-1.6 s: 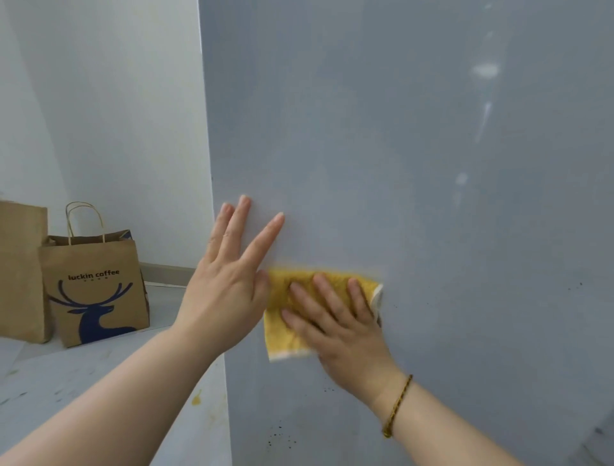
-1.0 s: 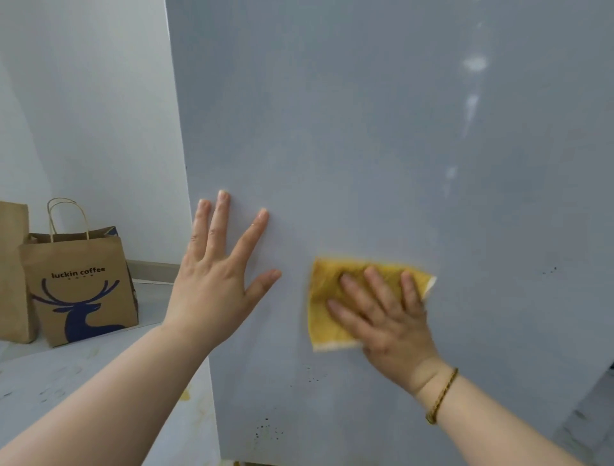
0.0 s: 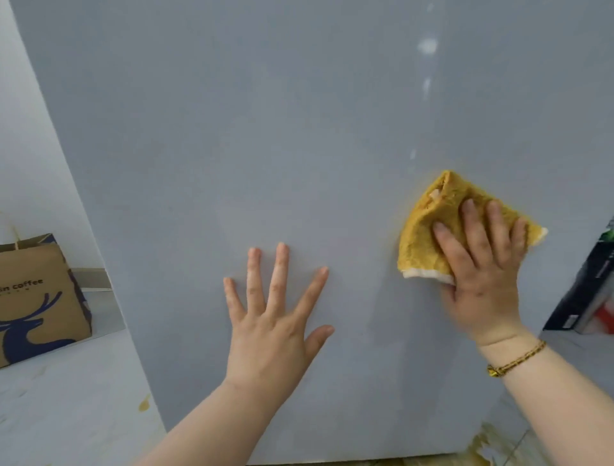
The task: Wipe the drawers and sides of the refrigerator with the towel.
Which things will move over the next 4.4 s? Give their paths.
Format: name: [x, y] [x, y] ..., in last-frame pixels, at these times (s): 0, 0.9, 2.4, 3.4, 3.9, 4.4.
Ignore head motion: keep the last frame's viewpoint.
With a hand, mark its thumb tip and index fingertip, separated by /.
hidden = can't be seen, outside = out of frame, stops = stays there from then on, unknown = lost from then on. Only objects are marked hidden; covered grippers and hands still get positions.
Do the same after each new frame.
yellow towel with white trim: [459, 231] [467, 333] [484, 322] [295, 342] [244, 288] [163, 259]
left hand: [329, 317]/[314, 268] [355, 349]/[347, 293] [305, 345]/[300, 287] [157, 329]/[114, 281] [125, 325]/[107, 279] [81, 325]/[78, 289]
right hand: [436, 249]/[435, 214] [439, 332]/[483, 318] [458, 345]/[497, 316] [300, 351]/[264, 335] [243, 307]/[214, 282] [157, 269]/[127, 243]

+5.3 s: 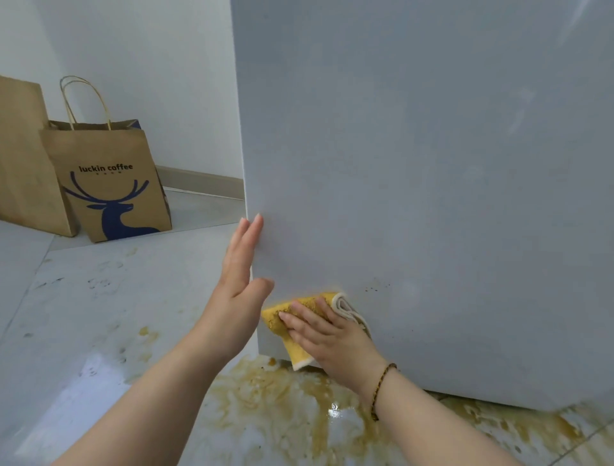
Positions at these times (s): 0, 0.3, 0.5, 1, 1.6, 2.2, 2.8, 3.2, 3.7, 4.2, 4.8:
yellow towel with white trim: [307, 325] [387, 273] [374, 346] [489, 302] [583, 321] outside [437, 364] [517, 341] [598, 388] [403, 385] [384, 295]
left hand: [274, 266]/[266, 210] [306, 305]/[319, 246] [301, 299]/[317, 248] [345, 335]/[355, 274] [391, 355]/[416, 293] [380, 360]/[415, 300] [388, 356]/[412, 300] [393, 356]/[418, 301] [391, 356]/[409, 303] [277, 345]/[277, 275] [271, 333]/[262, 266]
right hand: [319, 339]/[299, 316] [381, 278]/[355, 255] [385, 351]/[355, 335] [468, 311]/[462, 283] [558, 334]/[598, 307] [596, 368]/outside [429, 385]/[445, 347] [497, 351]/[521, 319] [563, 392]/outside [381, 380]/[394, 377] [373, 304]/[364, 277]

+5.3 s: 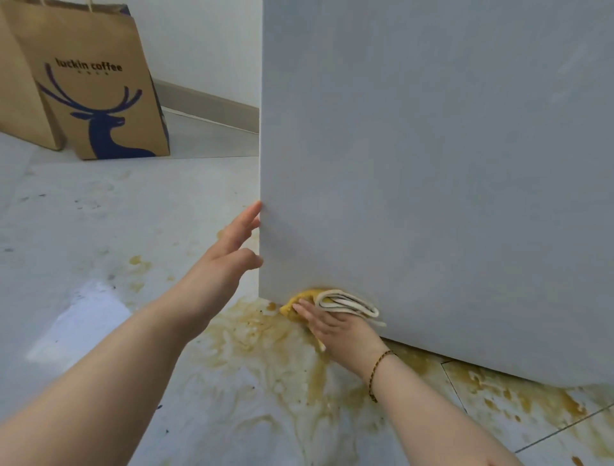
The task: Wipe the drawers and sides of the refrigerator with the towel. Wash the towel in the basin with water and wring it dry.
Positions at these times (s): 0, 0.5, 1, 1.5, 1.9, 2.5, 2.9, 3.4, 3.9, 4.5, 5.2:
yellow towel with white trim: [326, 307] [324, 312] [457, 350] [408, 306] [528, 355] [434, 374] [146, 187] hidden outside [149, 120] hidden
left hand: [259, 259]/[270, 193] [264, 264]/[268, 190] [264, 262]/[268, 190] [276, 264]/[270, 190] [278, 259]/[270, 179] [436, 428]/[403, 250] [174, 112]/[140, 100] unknown
right hand: [322, 334]/[302, 314] [305, 338]/[292, 317] [465, 367]/[418, 331] [407, 310]/[382, 292] [526, 366]/[492, 333] [448, 362]/[405, 310] [363, 42]/[332, 47] unknown

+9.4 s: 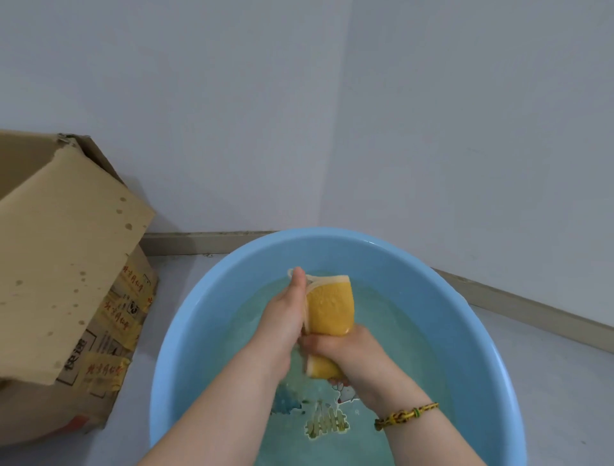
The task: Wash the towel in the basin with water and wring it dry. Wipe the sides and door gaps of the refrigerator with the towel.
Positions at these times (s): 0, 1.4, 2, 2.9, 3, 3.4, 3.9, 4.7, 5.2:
yellow towel with white trim: [327, 322] [330, 321] [317, 326] [325, 313] [340, 288] hidden hidden hidden hidden
left hand: [303, 259]/[321, 281] [314, 269]/[303, 288] [319, 300]/[314, 287] [320, 293]/[322, 265] [304, 281]/[307, 249] outside unknown
right hand: [296, 343]/[306, 341] [343, 344]/[352, 326] [301, 330]/[315, 282] [300, 351]/[311, 335] [314, 317]/[323, 301] unknown

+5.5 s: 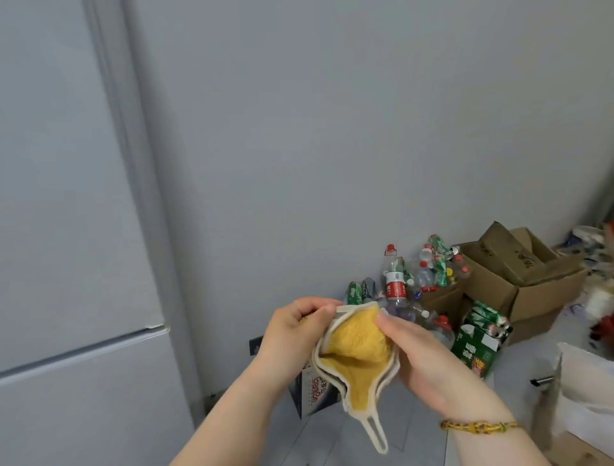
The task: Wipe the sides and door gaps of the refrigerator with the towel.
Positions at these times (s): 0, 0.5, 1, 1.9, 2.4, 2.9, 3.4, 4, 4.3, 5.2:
yellow towel with white trim: [357, 356] [344, 236] [307, 245] [214, 128] outside outside hidden [146, 108] [155, 197] [175, 322]
left hand: [330, 305]/[350, 317] [343, 236]/[324, 225] [273, 215]/[289, 203] [217, 87]/[197, 99] outside outside outside outside [99, 133]/[113, 92] [111, 396]/[114, 330]
right hand: [365, 310]/[337, 319] [361, 208]/[323, 222] [329, 205]/[274, 231] [193, 163]/[202, 80] outside outside unknown

